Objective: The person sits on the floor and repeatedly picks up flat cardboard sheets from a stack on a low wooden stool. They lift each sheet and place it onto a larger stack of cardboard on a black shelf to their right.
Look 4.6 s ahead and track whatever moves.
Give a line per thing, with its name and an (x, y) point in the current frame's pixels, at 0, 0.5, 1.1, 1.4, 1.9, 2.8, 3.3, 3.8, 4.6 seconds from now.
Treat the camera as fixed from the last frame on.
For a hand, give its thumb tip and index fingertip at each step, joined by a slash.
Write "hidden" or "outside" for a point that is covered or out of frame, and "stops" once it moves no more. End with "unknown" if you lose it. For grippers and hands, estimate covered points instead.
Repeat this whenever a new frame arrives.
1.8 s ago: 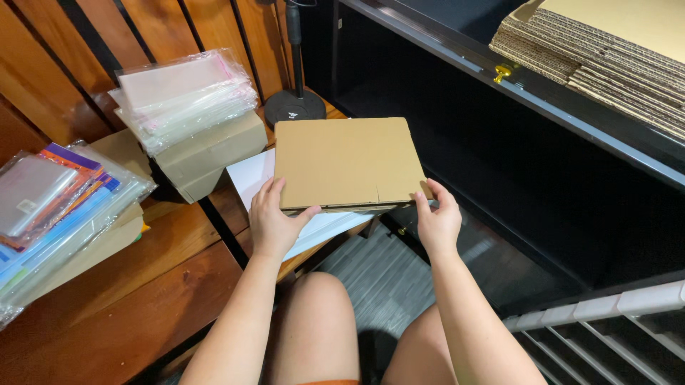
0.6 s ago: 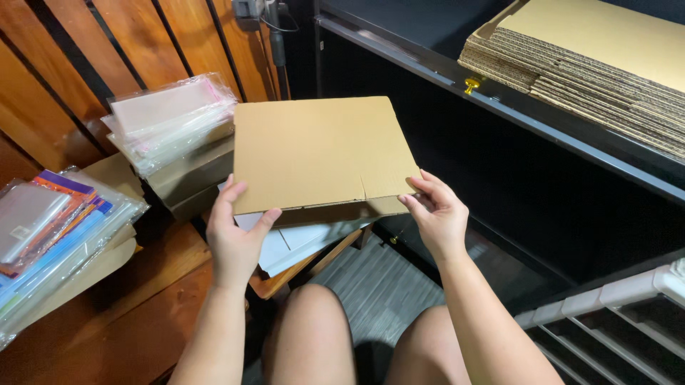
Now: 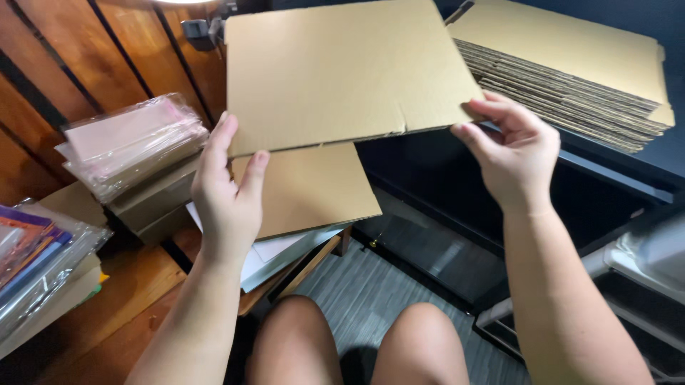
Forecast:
flat brown cardboard sheet: (342, 73) (508, 20) (541, 30) (540, 36) (537, 40) (533, 41) (546, 46) stops
left hand: (262, 157)/(231, 125) (412, 70)/(400, 43) (471, 33)/(469, 21) (476, 31)/(473, 18) (473, 40)/(469, 28) (448, 32)/(455, 28) (335, 130)/(333, 123) (247, 238)/(239, 228) (263, 239)/(245, 223)
right hand: (456, 133)/(477, 105) (612, 92)/(643, 80) (635, 90)/(660, 85) (629, 92)/(653, 88) (622, 95)/(643, 89) (657, 104)/(679, 91) (495, 170)/(496, 163) (377, 228)/(379, 208) (368, 220)/(373, 208)

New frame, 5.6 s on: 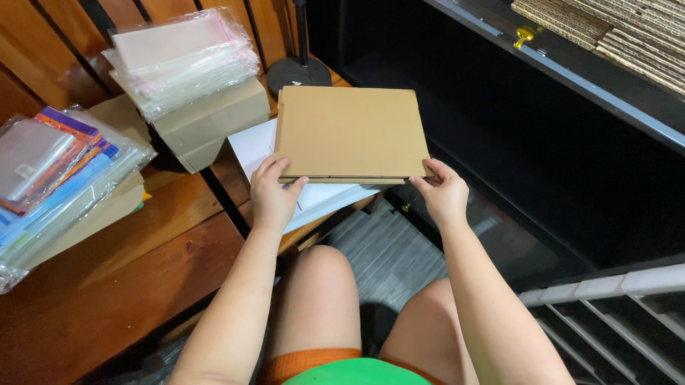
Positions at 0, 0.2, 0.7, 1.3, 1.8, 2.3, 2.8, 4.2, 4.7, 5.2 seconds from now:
flat brown cardboard sheet: (350, 132) (349, 129) (353, 129) (351, 128) (349, 127) (348, 127) (352, 126) outside outside outside
left hand: (310, 183)/(290, 159) (308, 181)/(286, 158) (310, 184)/(288, 161) (310, 182)/(289, 160) (310, 182)/(289, 159) (311, 182)/(289, 160) (311, 178)/(288, 157) (374, 61)/(362, 32) outside outside
right hand: (408, 180)/(428, 160) (407, 181)/(424, 163) (408, 183)/(427, 164) (410, 184)/(424, 166) (411, 182)/(425, 163) (406, 181)/(423, 162) (411, 179)/(423, 162) (612, 73)/(647, 50) outside outside

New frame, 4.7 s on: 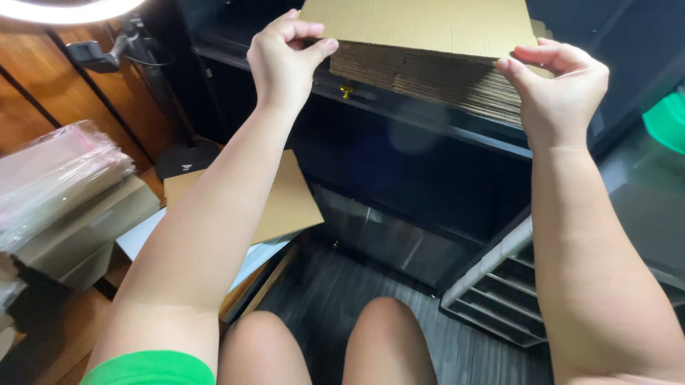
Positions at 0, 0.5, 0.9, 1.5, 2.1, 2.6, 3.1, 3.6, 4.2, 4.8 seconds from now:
flat brown cardboard sheet: (417, 16) (458, 9) (464, 22) (458, 27) (458, 42) stops
flat brown cardboard sheet: (270, 200) (270, 200) (270, 200) (270, 200) (270, 200) (270, 200) (270, 200) (202, 213) (184, 214) (181, 210)
left hand: (339, 46)/(326, 34) (388, 24)/(380, 16) (391, 40)/(387, 32) (379, 32)/(374, 23) (323, 85)/(313, 72) (170, 238)/(146, 233) (188, 272)/(160, 255) (205, 269)/(180, 255) (204, 261)/(188, 248) (204, 261)/(187, 250)
right hand: (498, 64)/(518, 58) (524, 61)/(540, 56) (521, 69)/(534, 64) (519, 76)/(528, 70) (524, 109)/(536, 98) (381, 200)/(376, 196) (321, 244)/(325, 209) (307, 233)/(311, 213) (304, 234)/(308, 218) (304, 236)/(309, 220)

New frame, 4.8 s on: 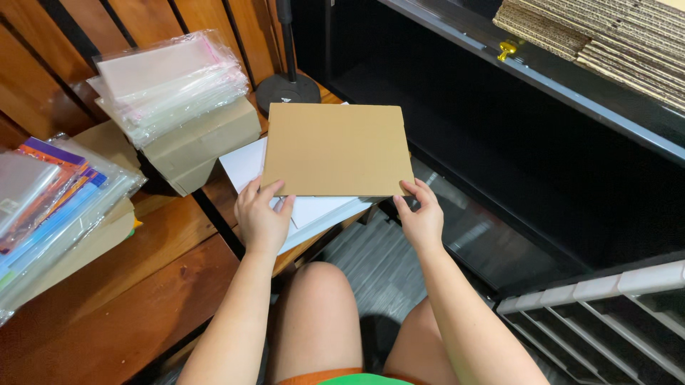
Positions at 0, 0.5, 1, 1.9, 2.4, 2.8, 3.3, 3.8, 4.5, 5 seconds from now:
flat brown cardboard sheet: (337, 149) (337, 148) (337, 147) (341, 149) (352, 149) (373, 134) (473, 50) outside outside outside
left hand: (295, 200)/(283, 185) (294, 199)/(282, 183) (294, 199)/(282, 185) (295, 199)/(278, 182) (291, 198)/(273, 183) (277, 185)/(259, 175) (275, 150)/(253, 141) (424, 30)/(418, 13) outside outside
right hand: (397, 202)/(405, 186) (398, 206)/(406, 186) (400, 209)/(406, 188) (392, 203)/(405, 185) (403, 191)/(416, 175) (423, 167)/(437, 149) (509, 108)/(531, 79) outside outside outside

